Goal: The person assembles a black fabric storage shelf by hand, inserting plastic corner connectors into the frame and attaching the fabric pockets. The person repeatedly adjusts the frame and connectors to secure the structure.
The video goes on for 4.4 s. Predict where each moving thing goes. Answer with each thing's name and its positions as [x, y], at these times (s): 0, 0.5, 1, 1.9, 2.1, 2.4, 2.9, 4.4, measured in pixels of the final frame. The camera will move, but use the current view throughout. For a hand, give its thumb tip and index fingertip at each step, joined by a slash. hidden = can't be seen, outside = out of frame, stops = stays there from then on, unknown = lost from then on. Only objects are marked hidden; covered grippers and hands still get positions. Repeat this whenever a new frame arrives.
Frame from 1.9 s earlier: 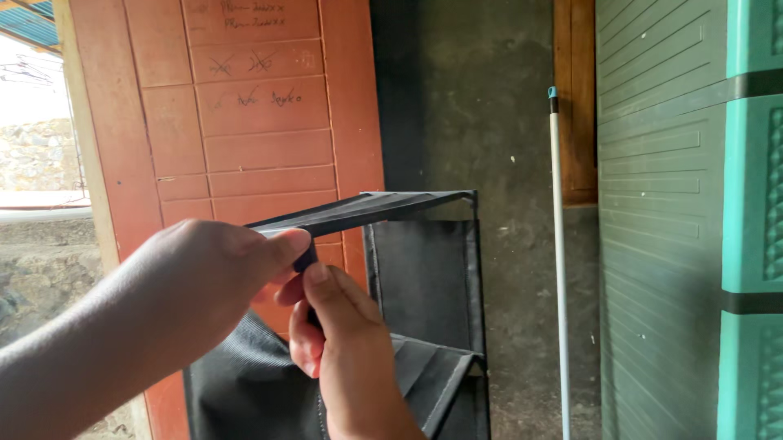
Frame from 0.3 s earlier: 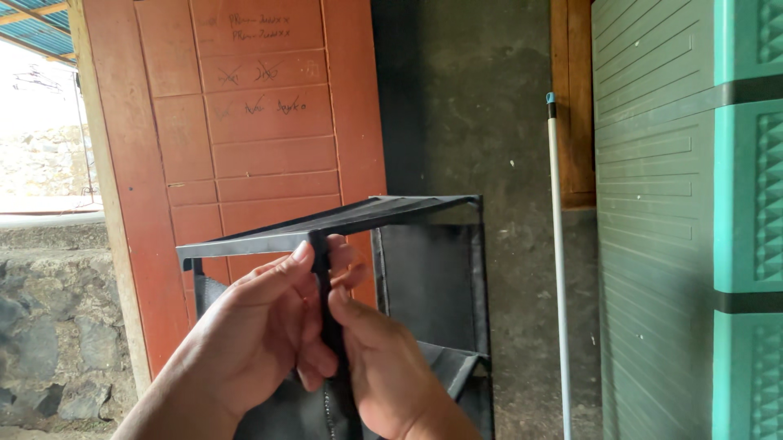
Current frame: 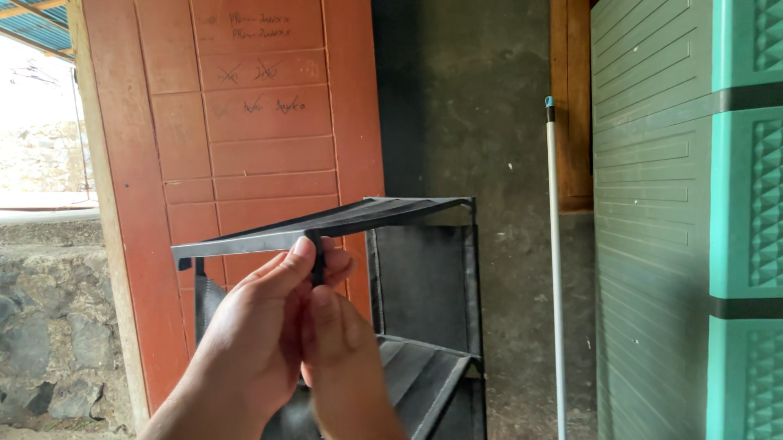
black fabric storage shelf: [349, 318] [353, 313] [287, 335] [259, 333] [255, 335] [248, 338] [255, 337] [238, 351]
left hand: [298, 239]/[332, 257] [296, 239]/[333, 260] [287, 291]/[319, 285] [327, 328]/[324, 318] [327, 326]/[321, 314] [333, 310]/[312, 291] [318, 301]/[314, 287] [304, 300]/[304, 299]
right hand: [324, 294]/[300, 316] [328, 288]/[304, 326] [277, 274]/[285, 276] [241, 235]/[276, 263] [247, 236]/[281, 267] [253, 237]/[283, 272] [244, 247]/[272, 275] [266, 255]/[280, 277]

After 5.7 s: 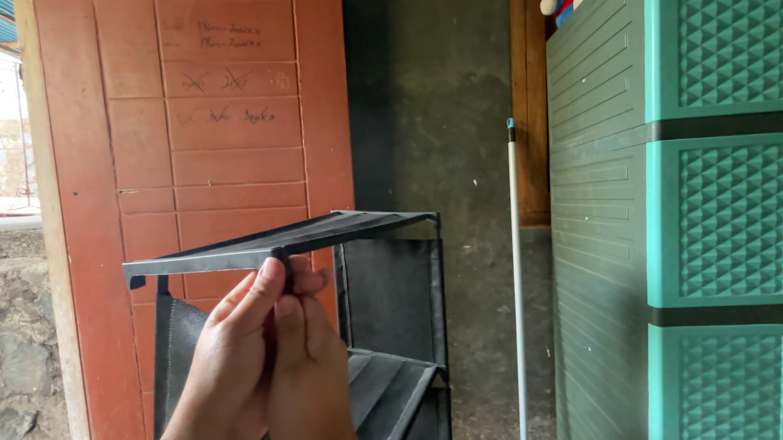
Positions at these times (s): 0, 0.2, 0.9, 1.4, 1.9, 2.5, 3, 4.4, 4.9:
black fabric storage shelf: [312, 330] [310, 332] [301, 333] [296, 339] [268, 355] [232, 379] [235, 358] [257, 351] [256, 353]
left hand: [268, 258]/[305, 271] [269, 261]/[302, 274] [271, 258]/[299, 287] [267, 269]/[302, 291] [288, 343]/[272, 319] [297, 318]/[305, 335] [286, 315]/[306, 298] [325, 316]/[335, 313] [305, 313]/[327, 304]
right hand: [293, 298]/[278, 293] [292, 295]/[273, 297] [289, 304]/[276, 289] [287, 309]/[276, 298] [301, 261]/[305, 248] [270, 311]/[258, 295] [260, 273]/[266, 281] [273, 275]/[284, 306] [262, 276]/[279, 308]

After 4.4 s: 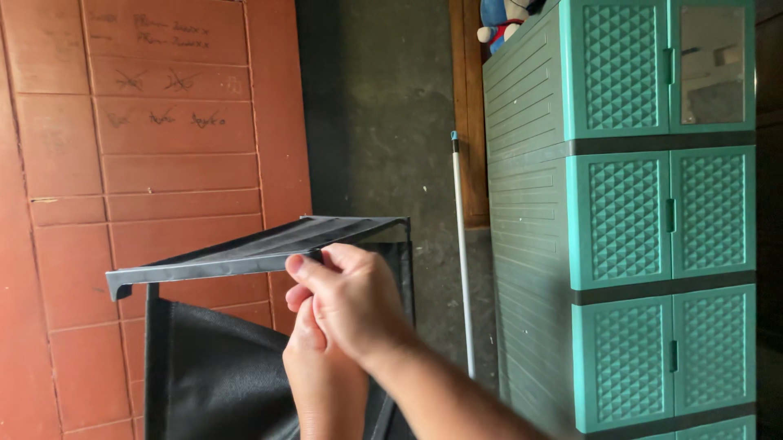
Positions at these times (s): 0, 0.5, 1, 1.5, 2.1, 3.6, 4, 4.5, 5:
black fabric storage shelf: [275, 335] [279, 336] [282, 331] [294, 322] [294, 320] [309, 296] [326, 302] [297, 307] [302, 305]
left hand: [335, 299]/[340, 298] [318, 296]/[334, 289] [319, 317]/[318, 308] [294, 264]/[307, 280] [289, 268]/[318, 269] [127, 279]/[192, 314] [235, 282]/[250, 317] unknown
right hand: [293, 259]/[303, 289] [289, 259]/[304, 289] [324, 287]/[312, 295] [310, 305]/[291, 315] [308, 299]/[292, 284] [454, 273]/[475, 255] [448, 229]/[471, 197] [435, 203]/[432, 203] [446, 208]/[436, 223]

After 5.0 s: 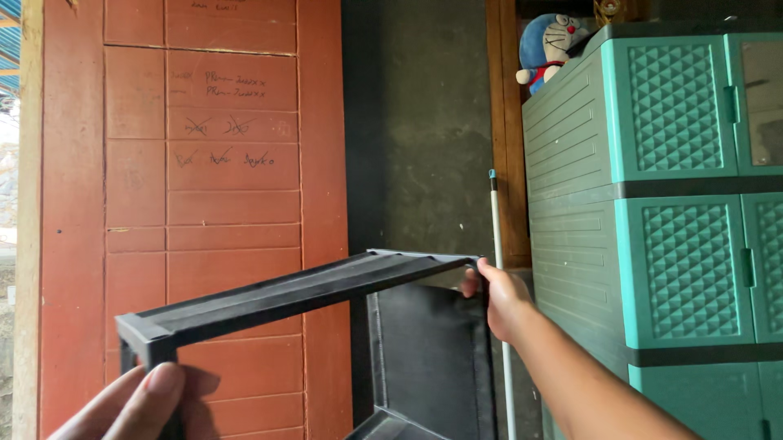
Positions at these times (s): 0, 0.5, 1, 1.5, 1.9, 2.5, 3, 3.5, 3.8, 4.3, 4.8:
black fabric storage shelf: [336, 351] [317, 349] [264, 372] [240, 372] [258, 381] [248, 409] [253, 390] [282, 377] [279, 368] [275, 367] [283, 373]
left hand: [170, 368]/[187, 390] [115, 296]/[138, 331] [71, 296]/[96, 321] [103, 291]/[79, 299] [249, 323]/[257, 329] [334, 326]/[354, 331] [338, 321]/[358, 346] [350, 331]/[370, 325] [339, 339]/[364, 332] [348, 340]/[369, 333] [351, 315]/[369, 322]
right hand: [481, 261]/[471, 275] [488, 261]/[488, 265] [448, 292]/[441, 298] [428, 307]/[422, 311] [366, 327]/[361, 324] [352, 339]/[345, 330] [352, 289]/[367, 309] [347, 296]/[342, 328] [348, 298]/[342, 328] [350, 299]/[351, 327] [361, 338]/[341, 346]

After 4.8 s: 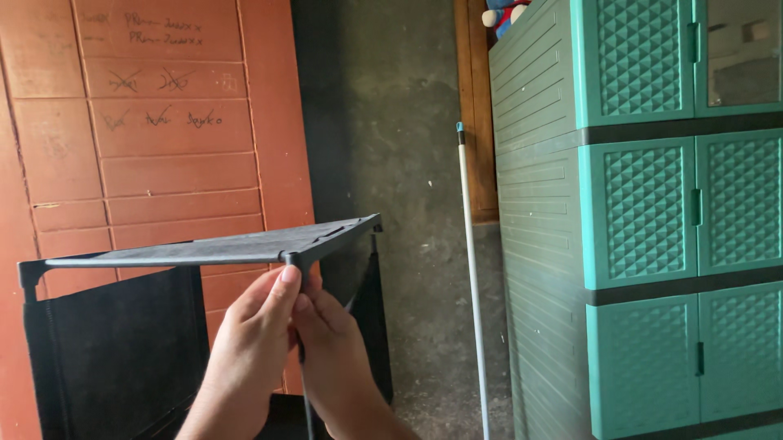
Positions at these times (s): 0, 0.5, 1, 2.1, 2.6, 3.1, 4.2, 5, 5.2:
black fabric storage shelf: [210, 339] [199, 337] [185, 344] [243, 316] [250, 304] [256, 304] [252, 311] [246, 312] [241, 315]
left hand: [286, 272]/[310, 277] [283, 304]/[316, 292] [285, 297]/[320, 297] [300, 277]/[307, 281] [325, 251]/[331, 272] [332, 240]/[305, 285] [346, 234]/[339, 284] [337, 245]/[333, 290] [322, 233]/[337, 281]
right hand: [300, 295]/[279, 305] [276, 266]/[311, 256] [283, 277]/[293, 256] [332, 255]/[305, 271] [330, 283]/[313, 264] [297, 282]/[311, 287] [299, 291]/[314, 266] [291, 294]/[310, 270] [314, 280]/[305, 267]

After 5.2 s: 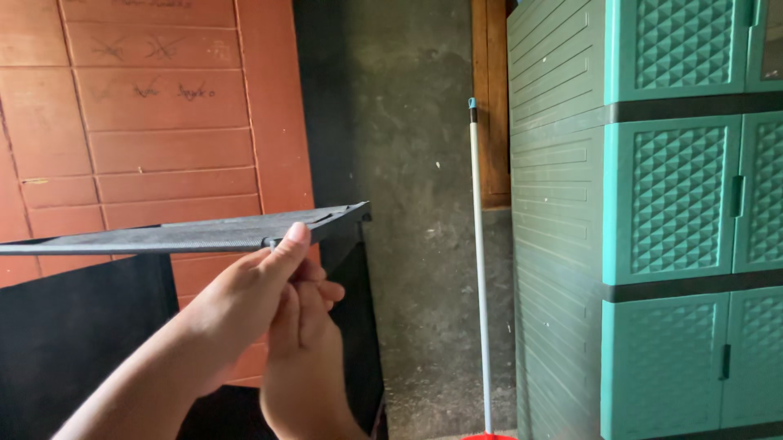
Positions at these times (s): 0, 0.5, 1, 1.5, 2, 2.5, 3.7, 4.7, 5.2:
black fabric storage shelf: [190, 332] [173, 323] [152, 328] [155, 332] [157, 335] [154, 339] [172, 329] [137, 334] [159, 321]
left hand: [300, 228]/[320, 286] [269, 309]/[292, 288] [252, 299]/[287, 311] [267, 298]/[307, 285] [283, 299]/[303, 285] [273, 293]/[305, 275] [287, 292]/[314, 281] [252, 294]/[286, 294] [271, 258]/[302, 284]
right hand: [286, 288]/[279, 269] [269, 269]/[285, 267] [260, 249]/[228, 280] [251, 263]/[295, 239] [235, 246]/[266, 253] [250, 253]/[264, 248] [258, 255]/[299, 278] [275, 280]/[282, 272] [303, 301]/[288, 288]

